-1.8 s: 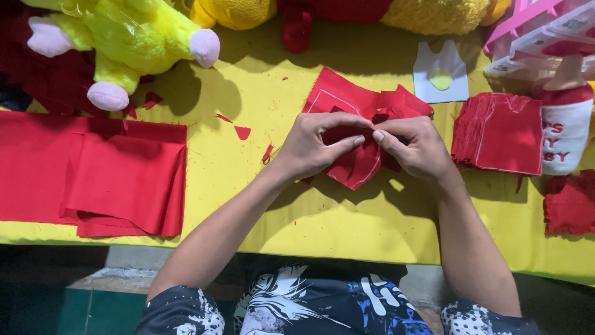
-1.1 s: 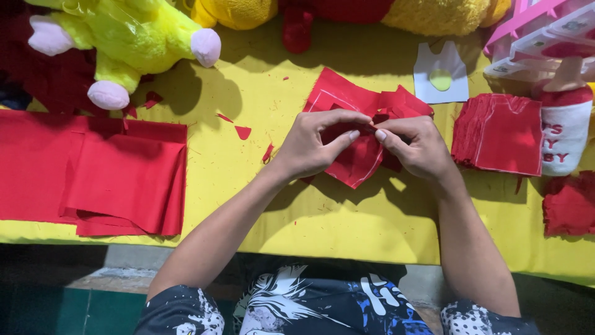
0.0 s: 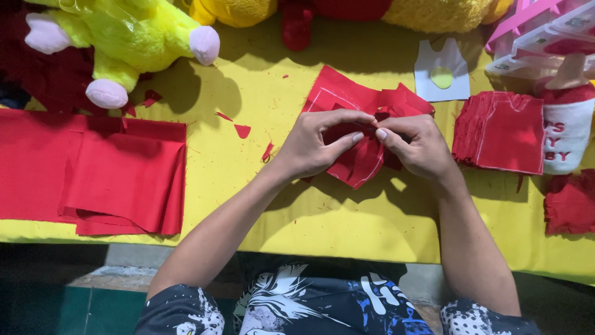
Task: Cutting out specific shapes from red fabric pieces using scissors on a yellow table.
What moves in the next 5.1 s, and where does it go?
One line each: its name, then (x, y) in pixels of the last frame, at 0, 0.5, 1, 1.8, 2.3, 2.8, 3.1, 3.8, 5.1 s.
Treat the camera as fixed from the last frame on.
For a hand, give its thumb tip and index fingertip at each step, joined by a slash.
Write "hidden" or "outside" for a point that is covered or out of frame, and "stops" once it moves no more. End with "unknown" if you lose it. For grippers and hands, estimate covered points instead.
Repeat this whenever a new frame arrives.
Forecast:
left hand: (364, 135)/(375, 118) (365, 136)/(376, 119) (365, 136)/(376, 117) (368, 138)/(379, 119) (368, 139)/(380, 120) (362, 134)/(378, 115) (358, 131)/(365, 106) (355, 130)/(365, 120) (365, 134)/(370, 116)
right hand: (378, 128)/(366, 136) (377, 130)/(367, 138) (377, 129)/(366, 137) (377, 130)/(369, 140) (376, 131)/(377, 148) (380, 130)/(372, 141) (380, 129)/(369, 134) (380, 129)/(370, 131) (380, 126)/(371, 136)

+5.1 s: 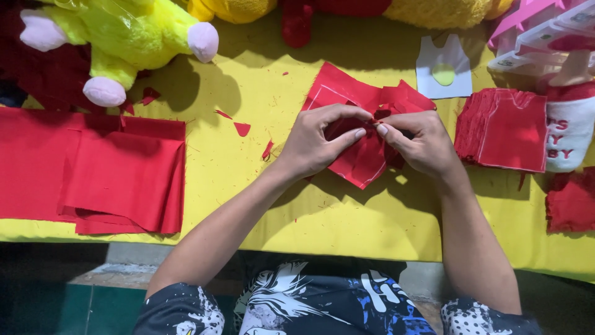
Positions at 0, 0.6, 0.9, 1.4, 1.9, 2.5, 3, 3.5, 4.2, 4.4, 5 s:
right hand: (381, 124)/(372, 134) (380, 126)/(371, 134) (380, 126)/(374, 137) (380, 125)/(368, 133) (380, 125)/(368, 133) (377, 125)/(368, 134) (377, 125)/(370, 136) (377, 124)/(370, 134) (376, 126)/(378, 144) (375, 124)/(382, 146) (374, 125)/(383, 146)

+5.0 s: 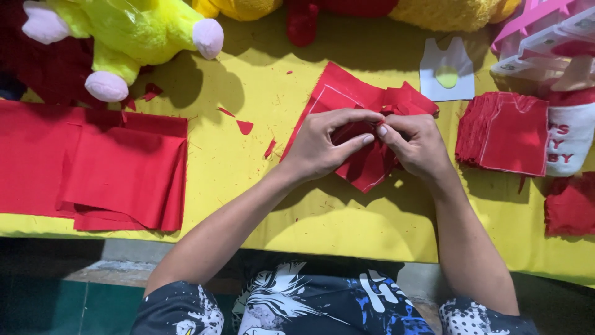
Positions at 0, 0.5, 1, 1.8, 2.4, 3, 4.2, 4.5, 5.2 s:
black thread snips: hidden hidden hidden hidden hidden hidden hidden (386, 123) (409, 125)
left hand: (375, 137)/(382, 115) (363, 126)/(378, 111) (368, 129)/(374, 110) (371, 132)/(374, 112) (371, 134)/(375, 113) (371, 135)/(377, 116) (371, 137)/(379, 115) (369, 129)/(376, 107) (366, 144)/(369, 84)
right hand: (378, 125)/(387, 147) (380, 126)/(383, 143) (381, 125)/(378, 139) (380, 124)/(379, 141) (380, 125)/(381, 143) (381, 126)/(381, 143) (382, 126)/(389, 147) (388, 125)/(382, 137) (372, 127)/(370, 116)

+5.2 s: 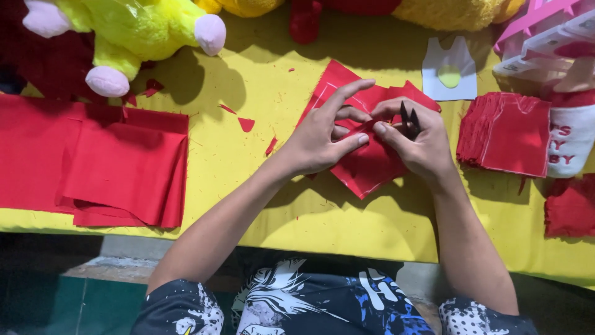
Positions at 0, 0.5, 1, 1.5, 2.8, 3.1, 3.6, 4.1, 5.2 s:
red fabric piece with white shirt outline: (364, 158) (357, 125) (348, 132) (361, 103) (354, 103) (345, 91) (336, 86) (334, 83) (339, 85)
black thread snips: (410, 124) (432, 114) (414, 121) (431, 112) (411, 119) (391, 140) hidden hidden hidden
left hand: (366, 143)/(371, 82) (356, 123)/(355, 107) (355, 122)/(358, 101) (352, 108)/(340, 51) (360, 130)/(369, 128) (363, 119)/(370, 105) (361, 107)/(358, 88) (359, 106)/(352, 87) (362, 111)/(356, 93)
right hand: (373, 125)/(372, 115) (403, 112)/(404, 108) (391, 131)/(380, 111) (399, 110)/(403, 108) (387, 116)/(388, 109) (394, 152)/(368, 124) (379, 132)/(364, 130) (376, 128)/(366, 123) (377, 122)/(371, 131)

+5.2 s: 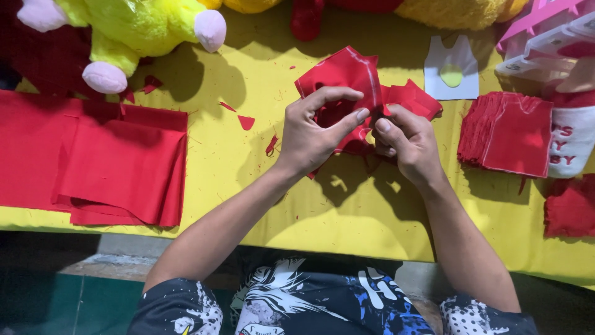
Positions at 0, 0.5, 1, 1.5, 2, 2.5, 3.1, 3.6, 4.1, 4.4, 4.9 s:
red fabric piece with white shirt outline: (342, 83) (341, 81) (344, 85) (342, 81) (361, 91) (355, 143) (352, 152) (349, 142) (347, 136) (341, 121) (339, 122)
black thread snips: hidden hidden hidden hidden (422, 123) (405, 140) (409, 132) (404, 133) (407, 126) (406, 119) (383, 136)
left hand: (366, 110)/(360, 91) (365, 108)/(358, 89) (369, 112)/(364, 94) (359, 103)/(359, 84) (370, 123)/(382, 99) (367, 152)/(367, 133) (363, 133)/(352, 111) (356, 132)/(373, 127) (353, 129)/(368, 131) (357, 121)/(364, 111) (358, 125)/(366, 117)
right hand: (380, 121)/(374, 130) (379, 123)/(373, 130) (381, 121)/(377, 132) (397, 127)/(381, 120) (395, 115)/(390, 107) (380, 145)/(379, 147) (382, 136)/(381, 140) (378, 136)/(379, 140) (381, 127)/(375, 125) (409, 126)/(404, 105) (376, 145)/(373, 120)

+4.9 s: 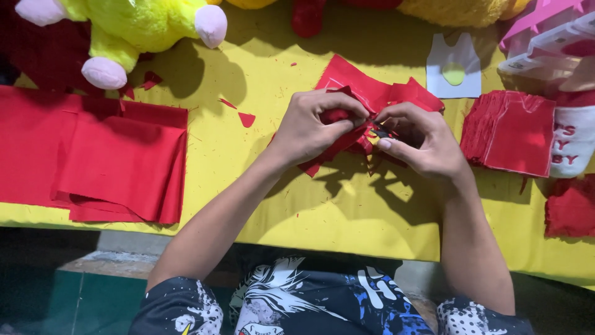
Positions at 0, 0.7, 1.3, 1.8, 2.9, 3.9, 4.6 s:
left hand: (359, 123)/(368, 114) (369, 123)/(373, 109) (370, 126)/(376, 113) (372, 126)/(378, 112) stops
right hand: (377, 142)/(375, 118) (383, 134)/(377, 118) (381, 135)/(375, 122) (385, 129)/(379, 122) stops

